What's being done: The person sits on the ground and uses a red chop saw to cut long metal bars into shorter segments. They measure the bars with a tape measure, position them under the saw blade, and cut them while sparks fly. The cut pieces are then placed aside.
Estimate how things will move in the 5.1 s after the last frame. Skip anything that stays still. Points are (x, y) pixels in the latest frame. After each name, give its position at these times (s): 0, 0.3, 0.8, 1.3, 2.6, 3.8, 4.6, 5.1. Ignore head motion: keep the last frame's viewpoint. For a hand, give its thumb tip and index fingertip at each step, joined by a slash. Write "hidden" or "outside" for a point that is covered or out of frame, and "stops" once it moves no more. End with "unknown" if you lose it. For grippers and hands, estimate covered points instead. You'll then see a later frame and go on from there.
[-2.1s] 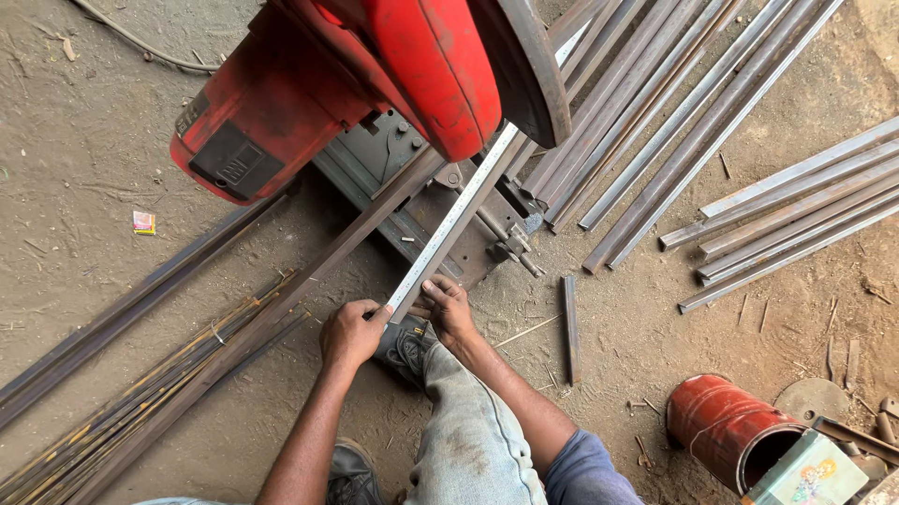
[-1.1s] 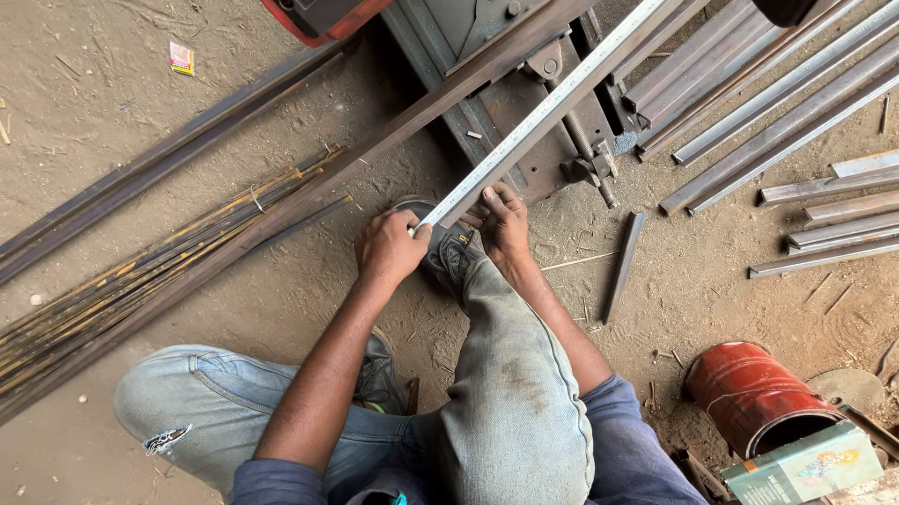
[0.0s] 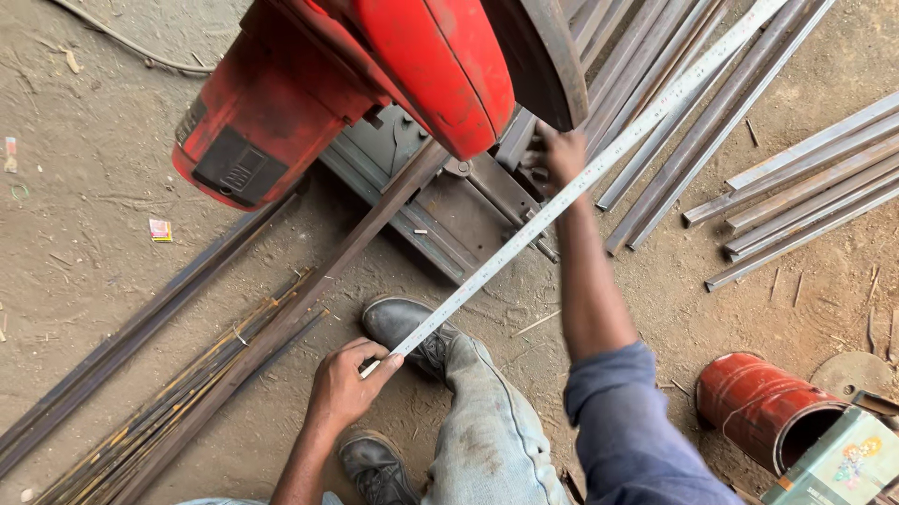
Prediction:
red chop saw: (365, 77) (365, 77) (365, 77) (365, 77) hidden (454, 136) (457, 148) (458, 150)
white tape measure: (576, 185) (552, 181) (530, 214) (451, 271) (468, 258) stops
long rusty metal bar: (320, 278) (320, 278) (320, 278) (320, 278) (297, 295) (267, 328) (269, 326) (264, 335)
left hand: (399, 356)/(388, 358) (393, 352)/(381, 352) (408, 332)/(372, 290) (407, 290)/(375, 250) (311, 281)/(300, 256) (253, 359)/(240, 343) (248, 363)/(239, 350) (255, 345)/(258, 332)
right hand: (543, 120)/(539, 118) (683, 114)/(621, 95) (527, 212)/(512, 222) (455, 270)/(462, 244) unknown

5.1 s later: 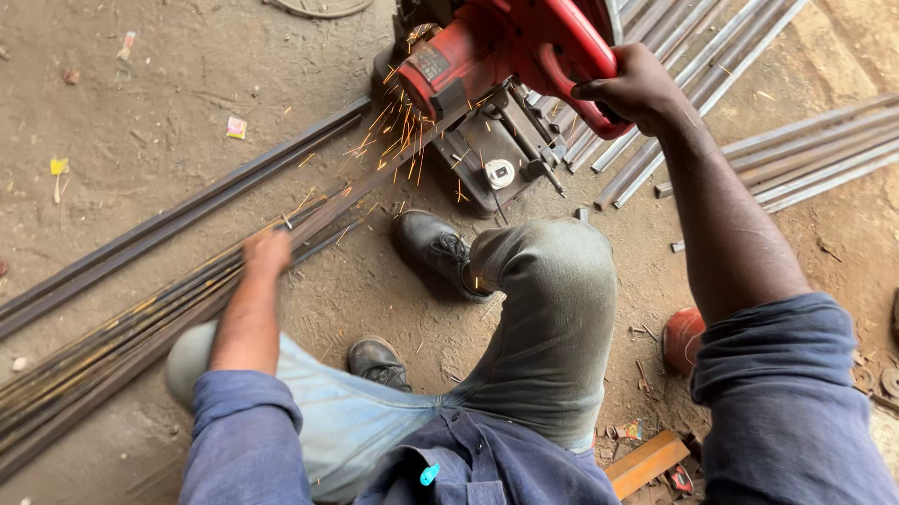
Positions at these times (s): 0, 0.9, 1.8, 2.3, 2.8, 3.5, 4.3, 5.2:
red chop saw: (517, 56) (512, 41) (507, 30) (509, 30) (509, 27) (509, 51) outside outside
long rusty metal bar: (309, 227) (303, 235) (295, 235) (292, 239) (294, 237) (314, 225) (335, 216) (347, 201)
cut metal bar segment: hidden hidden hidden hidden hidden hidden (559, 43) (606, 30)
left hand: (290, 247)/(293, 240) (391, 232)/(346, 179) (411, 217)/(363, 162) (411, 216)/(364, 160) (414, 216)/(366, 160) (412, 218)/(367, 160) (389, 224)/(366, 181) (394, 233)/(361, 194)
right hand: (576, 94)/(587, 76) (573, 100)/(579, 81) (570, 104)/(578, 85) (572, 106)/(580, 88) (577, 107)/(587, 91) (573, 135)/(583, 110) (711, 6)/outside (550, 32)/(543, 35)

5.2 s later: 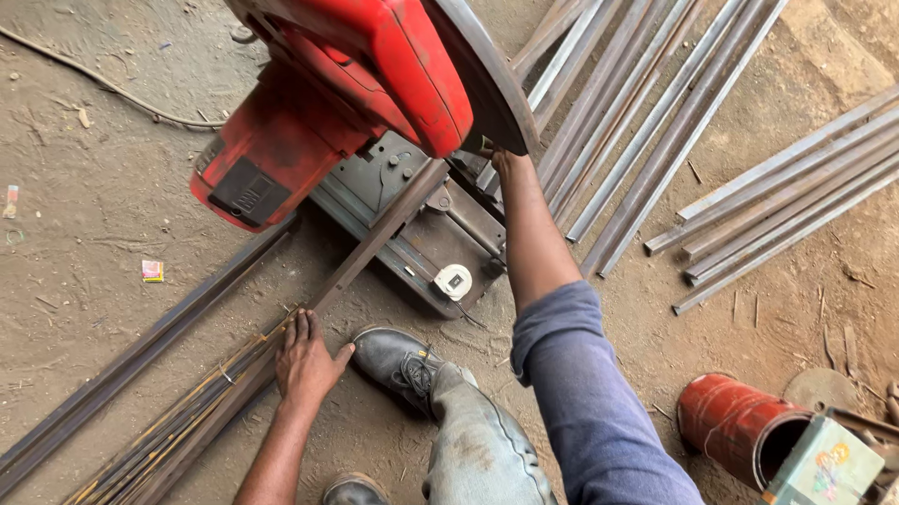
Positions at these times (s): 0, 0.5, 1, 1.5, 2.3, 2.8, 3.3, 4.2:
long rusty metal bar: (281, 344) (274, 353) (271, 351) (252, 373) (264, 368) (302, 317) (289, 338) (323, 296)
cut metal bar segment: (551, 87) (562, 89) (542, 119) stops
small white chalk piece: (409, 271) (409, 271) (409, 271) (409, 271) (433, 276) hidden hidden hidden
left hand: (350, 347)/(306, 309) (350, 346)/(307, 308) (338, 343)/(302, 299) (214, 448)/(186, 415) (195, 448)/(193, 447) (321, 314)/(309, 312) (240, 404)/(227, 389) (262, 389)/(244, 377)
right hand: (488, 92)/(481, 93) (536, 126)/(532, 124) (514, 218)/(510, 210) (417, 269)/(419, 253) (433, 266)/(435, 264) (483, 295)/(477, 291) (540, 221)/(537, 217) (450, 291)/(445, 248)

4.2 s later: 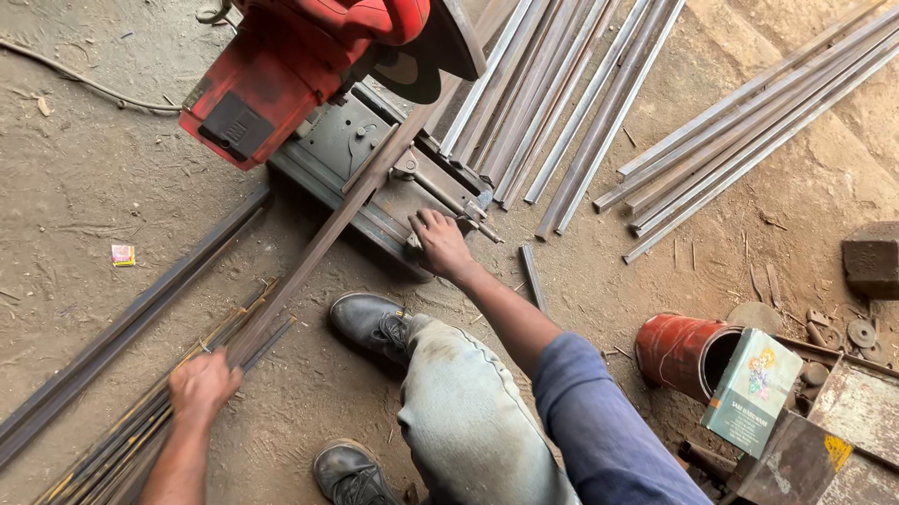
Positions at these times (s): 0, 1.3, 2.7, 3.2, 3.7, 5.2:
white tape measure: (417, 243) (377, 442) (404, 225) (444, 139) (457, 96) (405, 130)
long rusty metal bar: (295, 281) (266, 302) stops
left hand: (239, 371)/(220, 362) (406, 401)/(350, 423) (182, 362)/(159, 339) (279, 288)/(268, 285) (367, 208)/(361, 211) (330, 236)/(316, 242)
right hand: (420, 255)/(412, 214) (308, 318)/(285, 277) (633, 57)/(627, 60) (497, 63)/(493, 76) (430, 110)/(426, 121) (430, 138)/(426, 131)

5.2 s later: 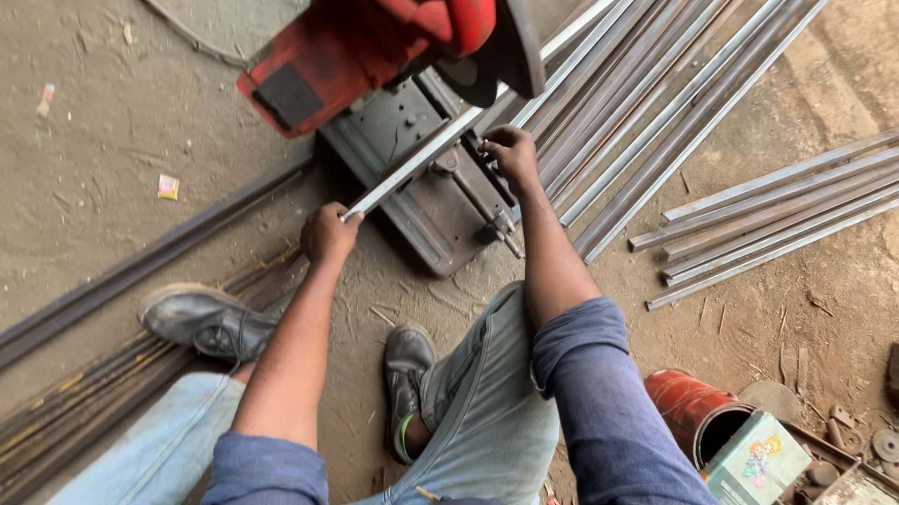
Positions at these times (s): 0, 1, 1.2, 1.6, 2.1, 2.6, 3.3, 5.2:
white tape measure: (457, 126) (429, 152) (430, 150) (429, 152) (430, 152) (481, 165) (366, 242) (334, 313)
long rusty metal bar: (386, 189) (386, 189) (386, 189) (386, 189) (386, 189) (386, 189) (386, 189) (262, 271)
left hand: (361, 213)/(348, 216) (354, 213)/(342, 214) (354, 214)/(344, 213) (356, 214)/(343, 214) (356, 214)/(344, 213) (413, 222)/(391, 222) (354, 276)/(328, 276) (214, 321)/(206, 294)
right hand: (480, 139)/(478, 131) (390, 197)/(390, 187) (388, 195)/(390, 187) (382, 192)/(385, 185) (415, 200)/(420, 199) (485, 136)/(455, 137) (371, 212)/(374, 229) unknown

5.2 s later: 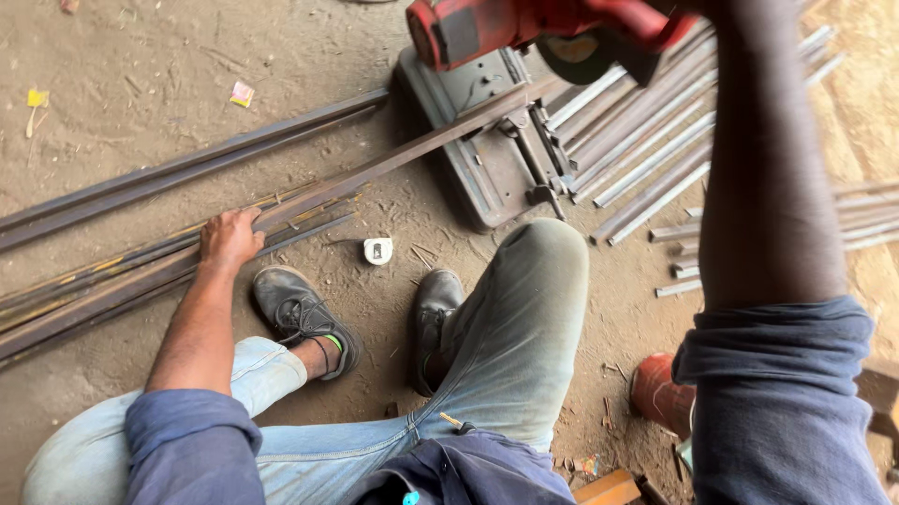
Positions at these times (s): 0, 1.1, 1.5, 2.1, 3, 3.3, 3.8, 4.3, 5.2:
red chop saw: hidden (562, 84) (561, 83) (560, 85) (557, 90) (559, 90) (559, 91) (558, 86) (622, 18)
long rusty metal bar: (309, 201) (321, 193) (317, 199) (312, 203) (310, 203) (309, 203) (309, 203) (308, 205) (271, 240)
left hand: (263, 234)/(259, 207) (280, 231)/(274, 204) (282, 233)/(277, 205) (284, 232)/(278, 203) (283, 231)/(277, 201) (283, 233)/(278, 205) (283, 233)/(277, 203) (284, 231)/(279, 202) (471, 117)/(457, 23)

